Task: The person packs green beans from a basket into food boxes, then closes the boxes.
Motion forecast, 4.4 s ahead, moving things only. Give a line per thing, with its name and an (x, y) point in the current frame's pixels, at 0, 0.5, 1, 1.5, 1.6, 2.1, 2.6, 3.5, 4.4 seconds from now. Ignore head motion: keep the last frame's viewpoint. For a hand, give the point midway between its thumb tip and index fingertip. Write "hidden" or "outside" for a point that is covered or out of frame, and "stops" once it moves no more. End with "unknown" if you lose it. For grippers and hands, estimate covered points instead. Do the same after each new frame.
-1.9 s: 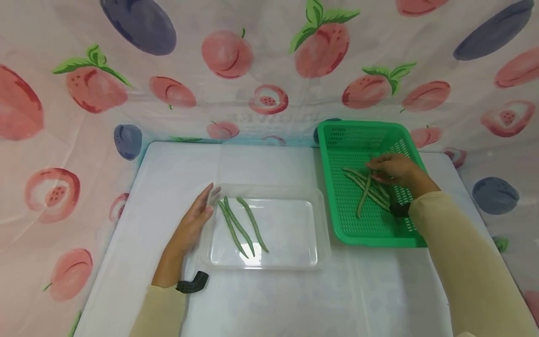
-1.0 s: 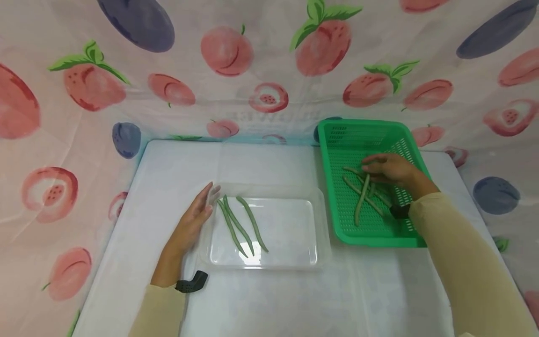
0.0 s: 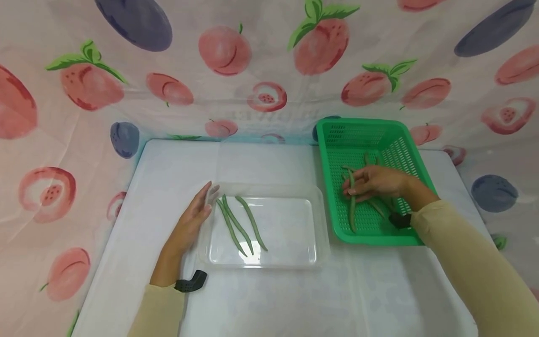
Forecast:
green bean: (352, 201) (352, 191) (355, 189) (341, 193) (337, 193) (320, 197) (295, 197) (270, 198) (252, 221)
right hand: (347, 191) (346, 180) (349, 175) (334, 181) (329, 182) (311, 181) (286, 183) (262, 186) (267, 186)

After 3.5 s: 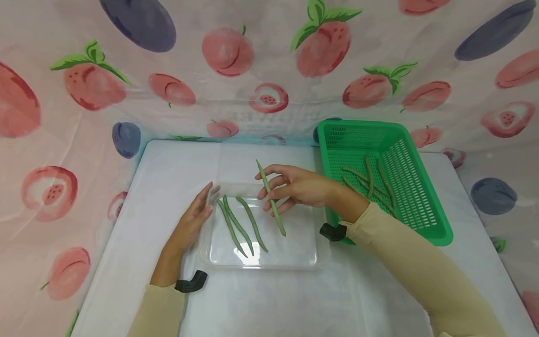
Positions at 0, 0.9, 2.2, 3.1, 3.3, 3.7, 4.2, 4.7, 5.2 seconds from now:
green bean: (271, 198) (253, 222) stops
green bean: (371, 177) (371, 177) (371, 177) (371, 177) (372, 178) (370, 177) (361, 177) (356, 177) (358, 173)
right hand: (263, 187) (268, 187) (356, 153) (369, 156) (372, 156) (368, 160) (360, 168) (354, 174) (355, 168)

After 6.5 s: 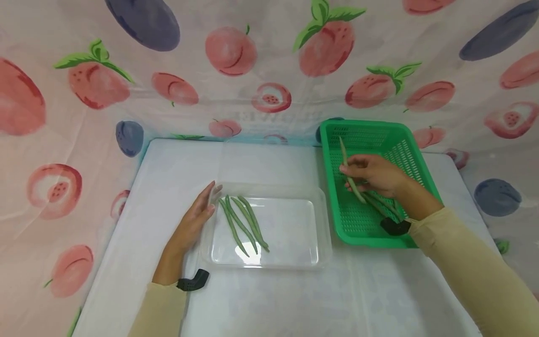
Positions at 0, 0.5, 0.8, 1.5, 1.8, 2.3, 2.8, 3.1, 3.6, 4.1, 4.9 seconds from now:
green bean: (347, 171) (331, 180) (321, 186) (301, 197) (294, 199) (289, 204) (286, 202) (283, 202) (276, 226) stops
right hand: (343, 166) (326, 174) (315, 180) (292, 191) (286, 194) (282, 196) (278, 196) (278, 191) (281, 190) (305, 176) (366, 152)

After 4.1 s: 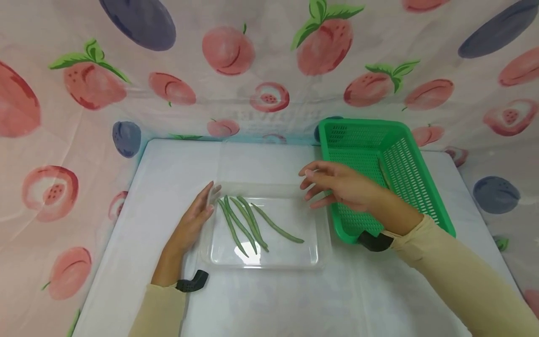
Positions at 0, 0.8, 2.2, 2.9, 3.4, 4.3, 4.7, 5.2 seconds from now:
green bean: (386, 179) (386, 179) hidden hidden (371, 184) (356, 184) (345, 185) (333, 190)
right hand: (304, 175) (365, 151) (358, 179) (357, 187) (361, 170) (349, 173) (340, 173) (328, 182)

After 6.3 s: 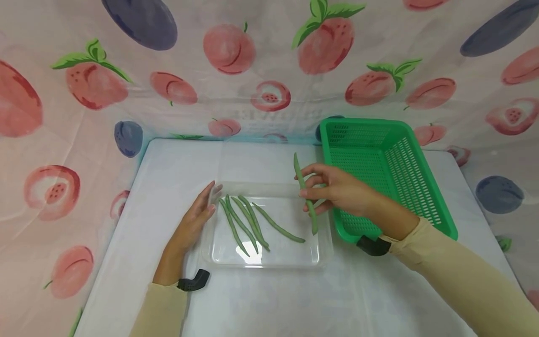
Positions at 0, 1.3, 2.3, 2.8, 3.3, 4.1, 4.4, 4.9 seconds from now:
green bean: (306, 194) (278, 197) (275, 198) (264, 210) (267, 222) stops
right hand: (300, 186) (270, 193) (269, 193) (267, 195) (291, 178) (356, 162) (362, 170) (358, 176)

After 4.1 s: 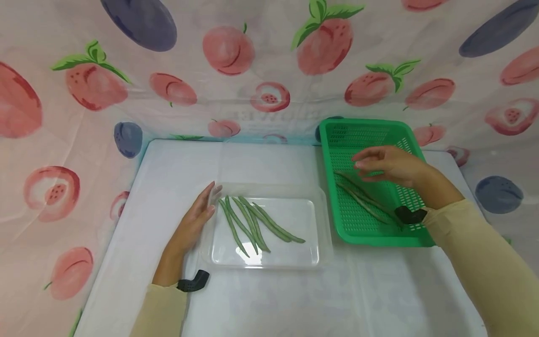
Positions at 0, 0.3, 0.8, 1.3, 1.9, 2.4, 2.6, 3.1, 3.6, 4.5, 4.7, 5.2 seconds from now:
green bean: (359, 187) (359, 187) (359, 187) (359, 187) (358, 187) (365, 178) (368, 168) (354, 178) (343, 190) (306, 206) (297, 208) (284, 204)
right hand: (355, 163) (361, 171) (358, 177) (351, 183) (353, 184) (357, 172) (361, 164) (348, 172) (334, 183) (299, 198) (290, 200) (275, 195)

